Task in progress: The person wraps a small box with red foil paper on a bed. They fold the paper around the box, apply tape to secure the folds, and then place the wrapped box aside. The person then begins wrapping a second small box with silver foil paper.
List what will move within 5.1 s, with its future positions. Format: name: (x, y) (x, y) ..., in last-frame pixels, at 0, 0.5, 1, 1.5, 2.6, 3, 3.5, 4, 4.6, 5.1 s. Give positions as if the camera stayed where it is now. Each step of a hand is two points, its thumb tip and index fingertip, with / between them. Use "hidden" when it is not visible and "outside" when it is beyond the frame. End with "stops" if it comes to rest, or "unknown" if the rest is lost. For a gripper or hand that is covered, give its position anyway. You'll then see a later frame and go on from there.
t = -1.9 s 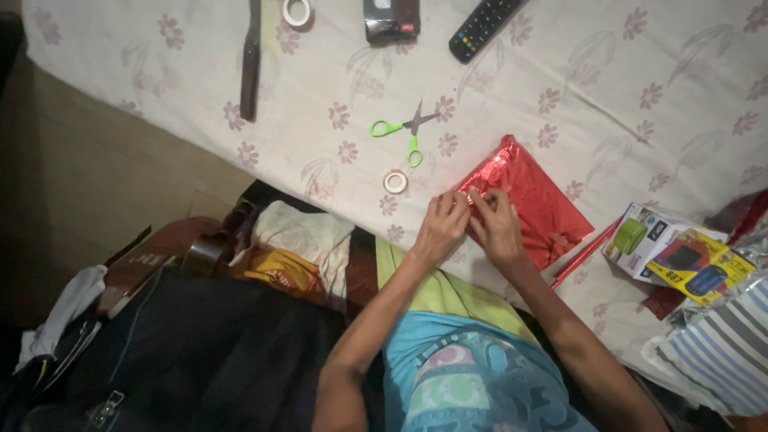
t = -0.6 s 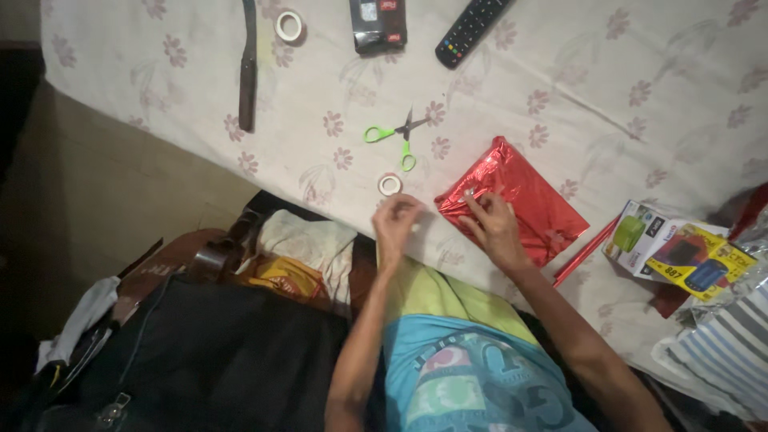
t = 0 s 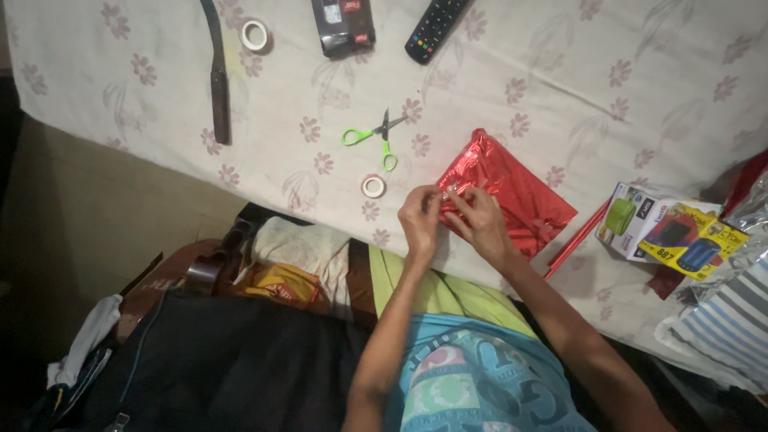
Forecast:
red foil-wrapped box: (502, 196) (501, 195) (506, 198) (514, 203) (503, 215) (567, 212) (598, 174) (693, 73) (715, 76) outside
small yellow box: (692, 242) (692, 242) (692, 242) (692, 242) (692, 242) (692, 242) (692, 242) (692, 242) (692, 242) (723, 228)
white printed box: (634, 221) (634, 221) (634, 221) (634, 221) (634, 221) (634, 221) (634, 221) (634, 221) (634, 221) (659, 192)
left hand: (437, 196)/(436, 190) (439, 212)/(438, 190) (435, 220)/(435, 188) (428, 215)/(432, 182) (447, 171)/(440, 162) (526, 230)/(543, 189) (522, 223)/(565, 222) (451, 182)/(496, 150) (526, 102)/(551, 56) (579, 212)/(578, 175)
right hand: (449, 217)/(449, 190) (449, 217)/(448, 189) (453, 215)/(449, 190) (469, 213)/(468, 189) (556, 222)/(539, 222) (599, 212)/(554, 192) (610, 151)/(593, 136) (664, 126)/(651, 115) (659, 124)/(649, 121) (628, 216)/(706, 219)

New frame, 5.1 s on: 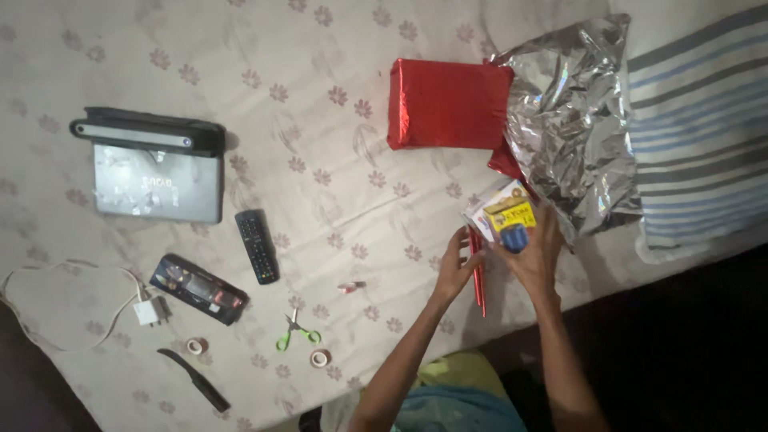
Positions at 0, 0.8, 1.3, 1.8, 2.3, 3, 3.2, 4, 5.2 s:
small yellow box: (512, 224) (379, 308) (373, 312) (374, 326) stops
white printed box: (494, 210) (527, 243) stops
large red and silver foil sheet: (566, 122) (566, 122) (566, 122) (597, 135) (573, 147) (577, 165) (561, 173) (573, 131) (363, 131)
small crinkled silver and red foil sheet: hidden hidden hidden hidden hidden hidden hidden (686, 132) (596, 148)
left hand: (481, 256)/(461, 230) (385, 293)/(368, 281) (361, 305)/(342, 288) (397, 302)/(391, 282) (416, 298)/(412, 280) (515, 224)/(509, 194) (499, 189)/(502, 154) (438, 158)/(409, 126) (357, 202)/(321, 187)
right hand: (494, 242)/(539, 200) (436, 275)/(443, 248) (575, 232)/(581, 228) (639, 185)/(684, 184) (616, 184)/(619, 183) (558, 182)/(554, 165) (542, 193)/(536, 179) (749, 166)/outside (560, 187)/(567, 170)

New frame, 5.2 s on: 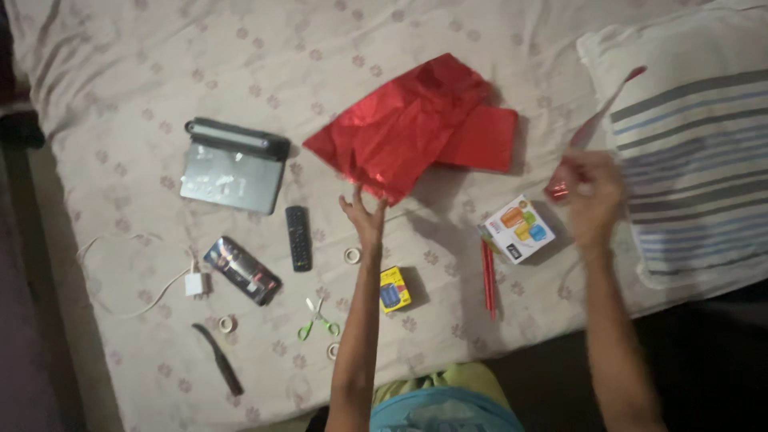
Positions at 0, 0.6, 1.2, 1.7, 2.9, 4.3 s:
small yellow box: (394, 290) (394, 290) (394, 290) (435, 257) (422, 261) (450, 211)
large red and silver foil sheet: (402, 126) (378, 113) stops
small crinkled silver and red foil sheet: (582, 144) (441, 274) (370, 264) (348, 260) (443, 265) (377, 275)
left hand: (389, 199)/(361, 183) (411, 264)/(399, 252) (326, 296)/(329, 264) (356, 296)/(361, 271) (392, 299)/(396, 270) (321, 292)/(319, 275)
right hand: (555, 177)/(559, 161) (407, 289)/(406, 280) (451, 286)/(446, 245) (443, 275)/(444, 242) (440, 291)/(429, 250) (452, 237)/(463, 196)

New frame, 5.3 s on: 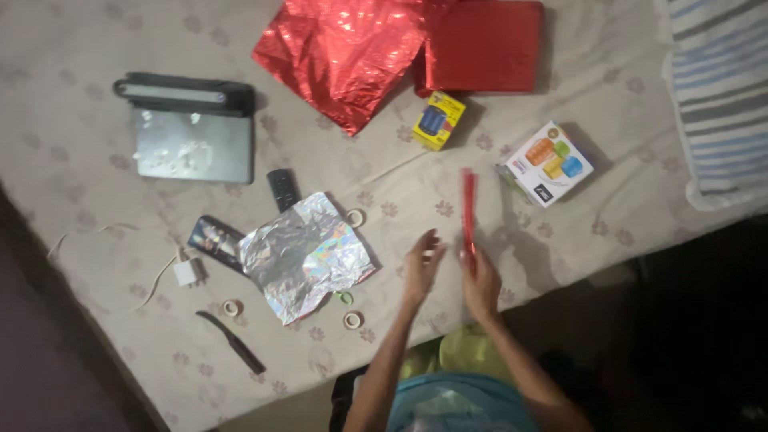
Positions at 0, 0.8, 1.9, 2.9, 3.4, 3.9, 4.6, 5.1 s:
curled red and silver foil strip: (468, 222) (380, 269) (414, 260) (420, 229) (414, 232) (420, 229) (427, 235) (432, 237)
left hand: (434, 246)/(427, 231) (384, 241)/(351, 214) (404, 268)/(383, 244) (443, 241)/(437, 219) (440, 244)/(425, 221) (392, 248)/(384, 226) (389, 253)/(377, 234) (403, 256)/(396, 244)
right hand: (467, 255)/(470, 249) (409, 254)/(405, 247) (447, 252)/(437, 234) (462, 226)/(465, 206) (441, 251)/(436, 225) (466, 235)/(453, 216) (487, 221)/(485, 210) (487, 222)/(479, 208)

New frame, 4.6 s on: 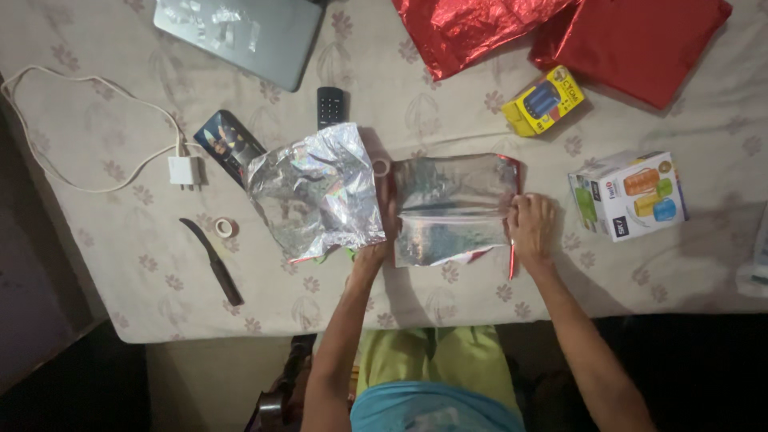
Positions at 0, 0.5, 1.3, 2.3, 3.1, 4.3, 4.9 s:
small yellow box: (544, 102) (544, 102) (544, 102) (544, 102) (480, 205) (444, 209) (429, 212)
curled red and silver foil strip: (454, 211) (456, 212) (459, 216) (462, 217) (465, 223) (456, 214) (457, 215)
left hand: (399, 215)/(395, 191) (409, 222)/(405, 207) (386, 206)/(386, 186) (501, 192)/(502, 157) (455, 237)/(447, 192) (465, 229)/(455, 207) (456, 228)/(448, 215)
right hand: (510, 214)/(512, 202) (508, 215)/(507, 198) (523, 217)/(532, 202) (471, 232)/(510, 194) (468, 236)/(514, 193) (470, 231)/(472, 226) (480, 217)/(465, 202)

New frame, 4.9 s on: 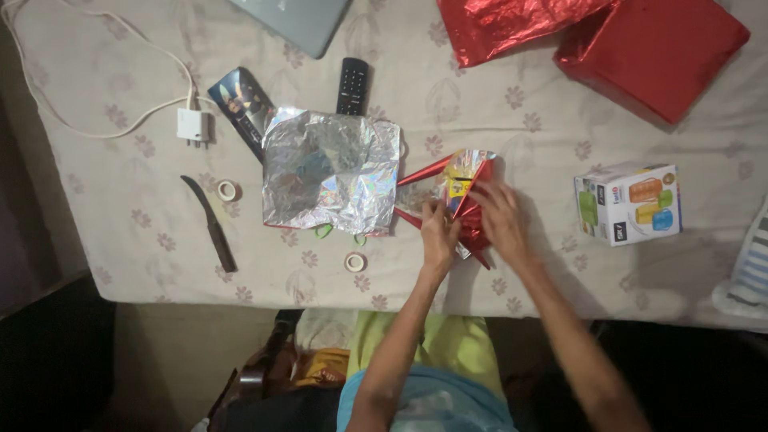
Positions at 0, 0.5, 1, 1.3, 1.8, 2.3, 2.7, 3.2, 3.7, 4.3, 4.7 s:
small yellow box: (457, 194) (464, 186) (455, 207) (444, 223) (450, 219) (442, 222) (439, 224) (441, 229) (444, 228) hidden hidden
curled red and silver foil strip: (460, 206) (457, 203) (448, 216) (443, 224) (449, 222) (445, 222) (452, 225) (454, 224) (458, 227) (462, 199) (454, 196)
left hand: (456, 220)/(450, 206) (453, 216)/(449, 211) (441, 214)/(433, 204) (412, 230)/(387, 218) (457, 249)/(437, 234) (481, 246)/(473, 214) (477, 246)/(470, 213) (479, 245)/(473, 216) (481, 247)/(478, 217) (476, 213)/(467, 186) (474, 198)/(464, 183)
right hand: (482, 212)/(470, 194) (476, 205)/(470, 189) (471, 217)/(464, 198) (473, 218)/(471, 202) (474, 218)/(480, 202) (482, 211)/(485, 202) (523, 180)/(525, 174) (491, 174)/(480, 162) (483, 206)/(467, 202) (488, 174)/(473, 162) (485, 204)/(473, 177)

